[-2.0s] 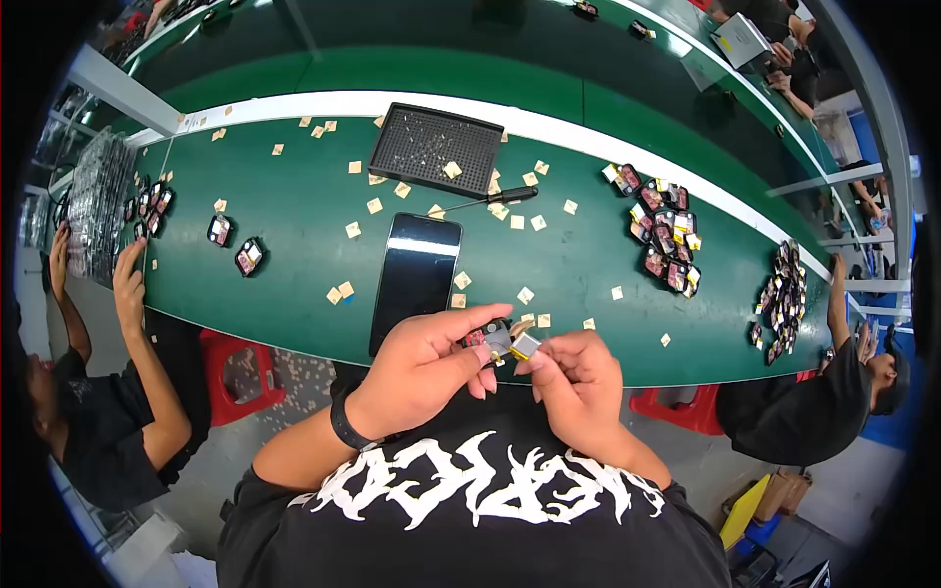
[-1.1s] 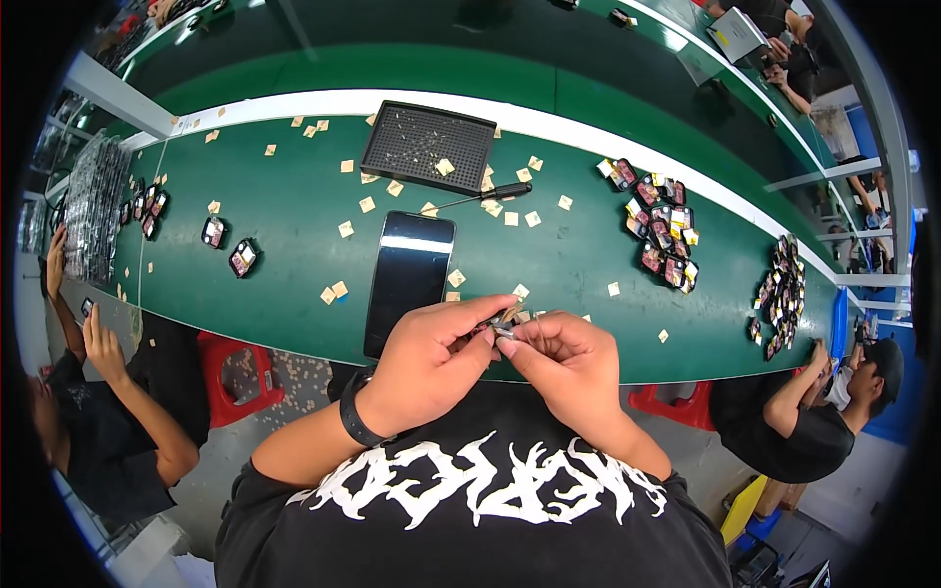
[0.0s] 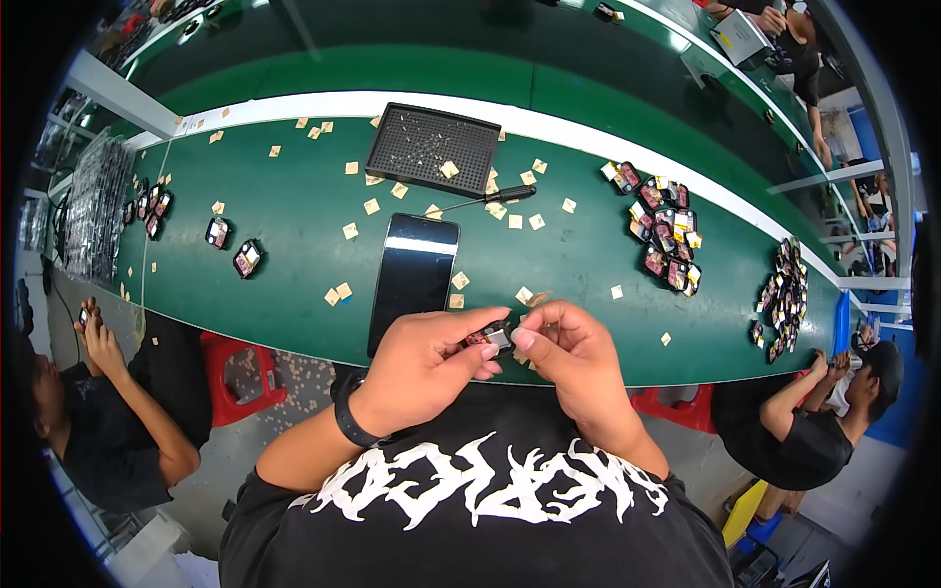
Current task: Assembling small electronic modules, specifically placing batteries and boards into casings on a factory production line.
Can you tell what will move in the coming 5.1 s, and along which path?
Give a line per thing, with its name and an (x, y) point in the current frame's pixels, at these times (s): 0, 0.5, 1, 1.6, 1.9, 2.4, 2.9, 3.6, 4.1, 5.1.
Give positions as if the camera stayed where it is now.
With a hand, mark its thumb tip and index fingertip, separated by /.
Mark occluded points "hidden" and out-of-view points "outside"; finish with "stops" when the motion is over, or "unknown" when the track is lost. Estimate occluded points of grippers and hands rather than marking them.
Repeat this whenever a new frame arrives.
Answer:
black module casing with red board and battery: (493, 337) (469, 334) (467, 337) (464, 331) (479, 351) (496, 368) (504, 370) (494, 373) (489, 375) (493, 383)
metal tweezers with paper squares stuck on the tip: (541, 304) (630, 250) (586, 299) (547, 357) (539, 393) (535, 399) (537, 403) (525, 405) (527, 418) (525, 424)
left hand: (489, 350)/(509, 309) (448, 356)/(479, 291) (435, 360)/(479, 294) (434, 358)/(471, 295) (438, 367)/(486, 312) (452, 384)/(509, 330) (465, 385)/(517, 332) (454, 385)/(506, 333) (447, 382)/(502, 335) (449, 390)/(504, 347)
right hand: (521, 335)/(523, 328) (609, 270)/(614, 268) (579, 304)/(581, 305) (539, 372)/(545, 348) (538, 387)/(554, 379) (555, 397)/(561, 390) (559, 405)/(565, 400) (546, 410)/(552, 400) (556, 417)/(562, 415) (547, 426)/(550, 420)

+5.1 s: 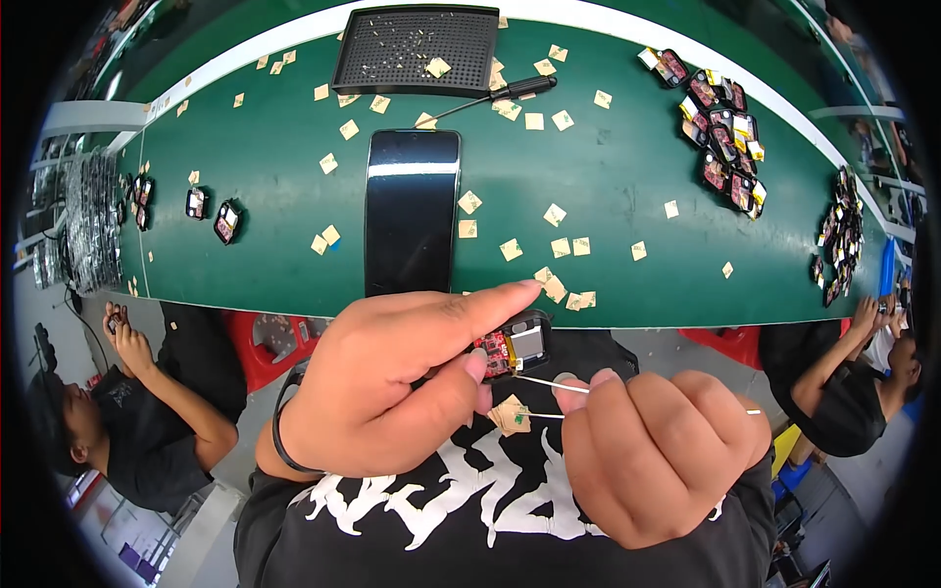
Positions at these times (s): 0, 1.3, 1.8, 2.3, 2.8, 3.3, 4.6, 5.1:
black module casing with red board and battery: (513, 347) (520, 354) (528, 361) (527, 375) (499, 327) (495, 315) (248, 220) (248, 220)
black module casing with red board and battery: (668, 68) (668, 68) (668, 68) (668, 68) (668, 68) (668, 68) (639, 81) (496, 229)
metal tweezers with paper squares stuck on the tip: (557, 401) (552, 397) (561, 407) (551, 412) (605, 390) (595, 364) (663, 63) (620, 199)
left hand: (454, 360)/(527, 296) (476, 365)/(531, 299) (479, 374)/(540, 306) (458, 385)/(547, 328) (474, 338)/(511, 282) (441, 343)/(503, 260) (308, 211)/(311, 175) (486, 236)/(504, 187)
right hand: (586, 400)/(591, 399) (582, 412)/(594, 396) (587, 419)/(587, 401) (581, 428)/(576, 409) (629, 402)/(639, 380) (612, 361)/(616, 350) (640, 118)/(660, 102) (621, 241)/(614, 208)

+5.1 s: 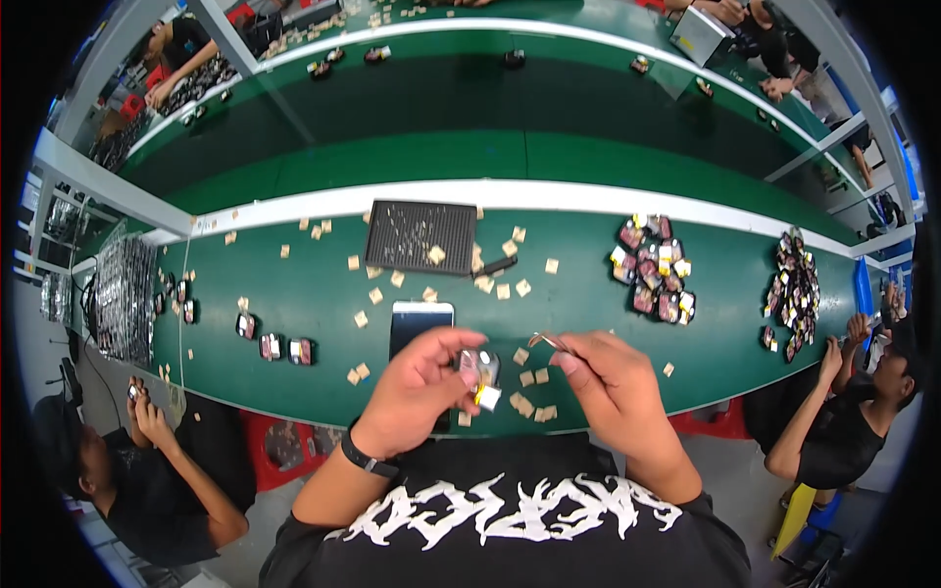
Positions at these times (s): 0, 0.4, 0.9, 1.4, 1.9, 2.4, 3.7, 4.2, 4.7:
black module casing with red board and battery: (478, 370) (475, 367) (484, 375) (480, 378) (487, 388) (482, 396) stops
metal tweezers with paper squares stuck on the tip: (556, 344) (520, 376) (513, 381) (528, 388) (521, 393) (528, 404) (534, 415) (526, 399) (532, 376)
left hand: (473, 375)/(484, 342) (471, 379)/(474, 345) (474, 382)/(483, 356) (473, 383)/(483, 356) (482, 391)/(494, 367) (478, 396)/(489, 374) (478, 406)/(489, 384) (478, 408)/(483, 377) (485, 405)/(486, 385)
right hand: (558, 370)/(552, 350) (526, 396)/(533, 391) (511, 397)/(525, 393) (530, 396)/(538, 387) (523, 404)/(534, 399) (525, 419)/(534, 413) (525, 428)/(541, 418) (505, 425)/(512, 402) (514, 405)/(520, 389)

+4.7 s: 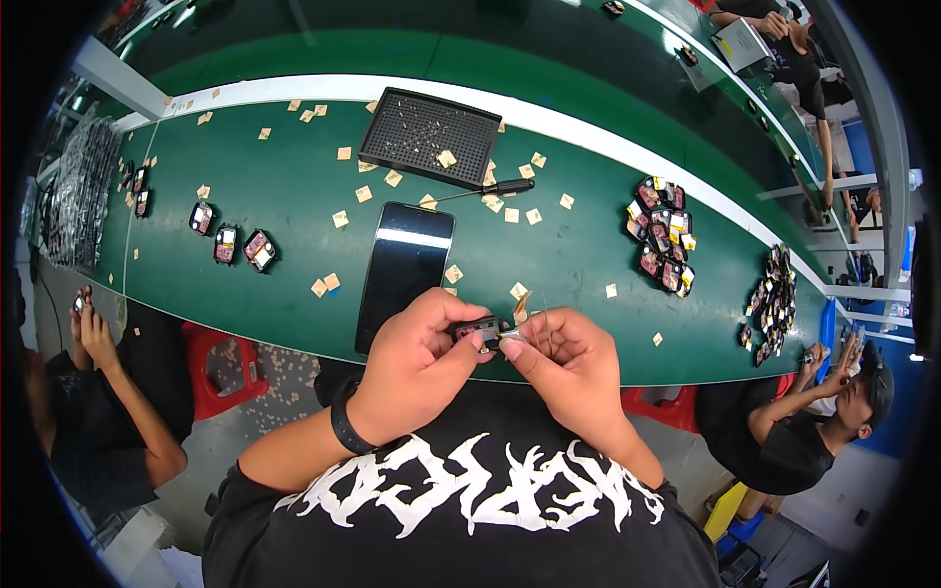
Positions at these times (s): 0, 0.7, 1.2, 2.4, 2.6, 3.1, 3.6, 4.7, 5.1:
black module casing with red board and battery: (479, 334) (488, 328) (487, 338) (490, 351) (494, 352) (504, 364) (515, 373) (509, 380) (509, 378)
metal tweezers with paper squares stuck on the tip: (532, 315) (531, 318) (540, 325) (528, 389) (555, 375) (556, 398) (538, 402) (525, 410) (525, 409)
left hand: (476, 339)/(480, 316) (485, 346)/(493, 318) (487, 352)/(500, 319) (471, 373)/(512, 313) (474, 372)/(511, 315) (479, 363)/(518, 332) (493, 376)/(532, 342) (481, 378)/(526, 349) (488, 371)/(525, 344)
right hand: (508, 345)/(515, 327) (499, 342)/(500, 337) (501, 337)/(507, 328) (512, 390)/(509, 342) (543, 391)/(546, 350) (563, 396)/(579, 380) (564, 403)/(568, 395) (554, 413)/(558, 407) (552, 411)/(559, 402)

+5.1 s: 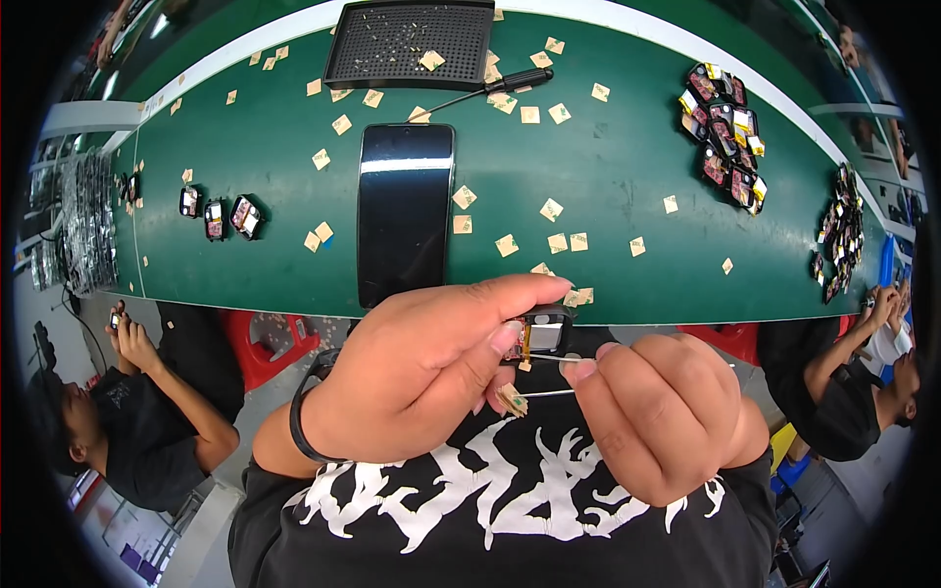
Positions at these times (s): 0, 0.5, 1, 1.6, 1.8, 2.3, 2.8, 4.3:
black module casing with red board and battery: (535, 337) (534, 341) (540, 341) (540, 343) (524, 310) (484, 295) (451, 292) (245, 172)
metal tweezers with paper squares stuck on the tip: (560, 375) (554, 373) (558, 378) (547, 379) (559, 359) (673, 276) (669, 248) (685, 72)
left hand: (505, 329)/(556, 286) (496, 338)/(562, 296) (490, 339)/(557, 292) (498, 341)/(556, 293) (495, 330)/(537, 278) (461, 312)/(498, 246) (424, 325)/(475, 243) (319, 208)/(312, 181)
right hand: (597, 377)/(604, 367) (591, 375)/(599, 359) (594, 375)/(605, 364) (589, 391)/(594, 367) (600, 382)/(603, 355) (667, 303)/(684, 289) (661, 269)/(671, 262) (699, 105)/(683, 71)

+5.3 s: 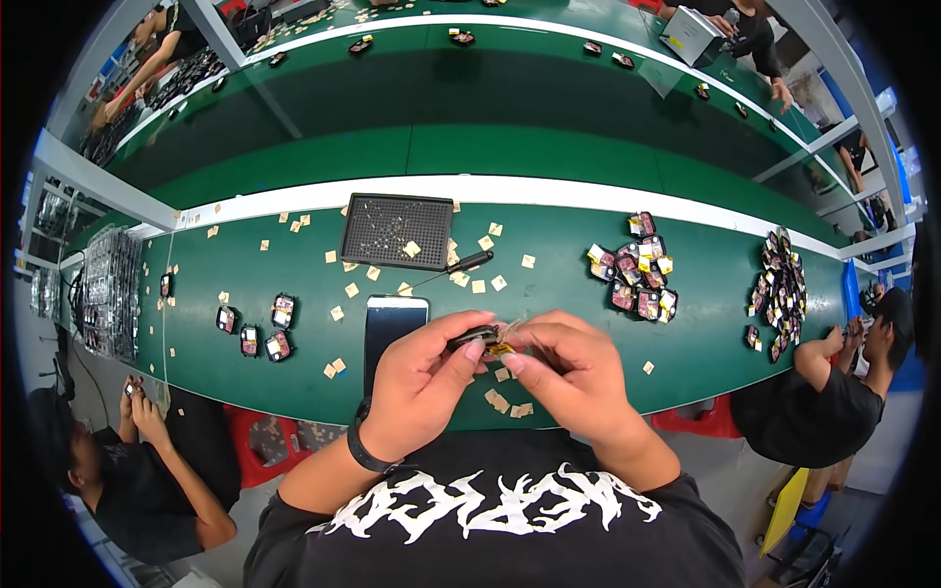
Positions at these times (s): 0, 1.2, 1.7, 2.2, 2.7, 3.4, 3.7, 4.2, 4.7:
black module casing with red board and battery: (479, 341) (484, 339) (491, 350) (485, 365) (482, 367) (488, 393) (482, 388) stops
metal tweezers with paper squares stuck on the tip: (516, 329) (510, 352) (513, 365) (513, 379) (512, 379) (512, 403) (517, 399) (519, 390) (519, 370)
left hand: (474, 349)/(487, 315) (463, 347)/(477, 318) (469, 368)/(481, 334) (464, 374)/(481, 346) (462, 384)/(478, 352) (464, 403)/(485, 375) (460, 396)/(481, 367) (467, 392)/(480, 361) (469, 392)/(483, 369)
right hand: (516, 363)/(508, 341) (497, 361)/(513, 358) (502, 379)/(518, 374) (502, 391)/(520, 384) (505, 396)/(522, 393) (500, 415)/(516, 409) (515, 417)/(527, 404) (500, 397)/(497, 387) (494, 394)/(495, 383)

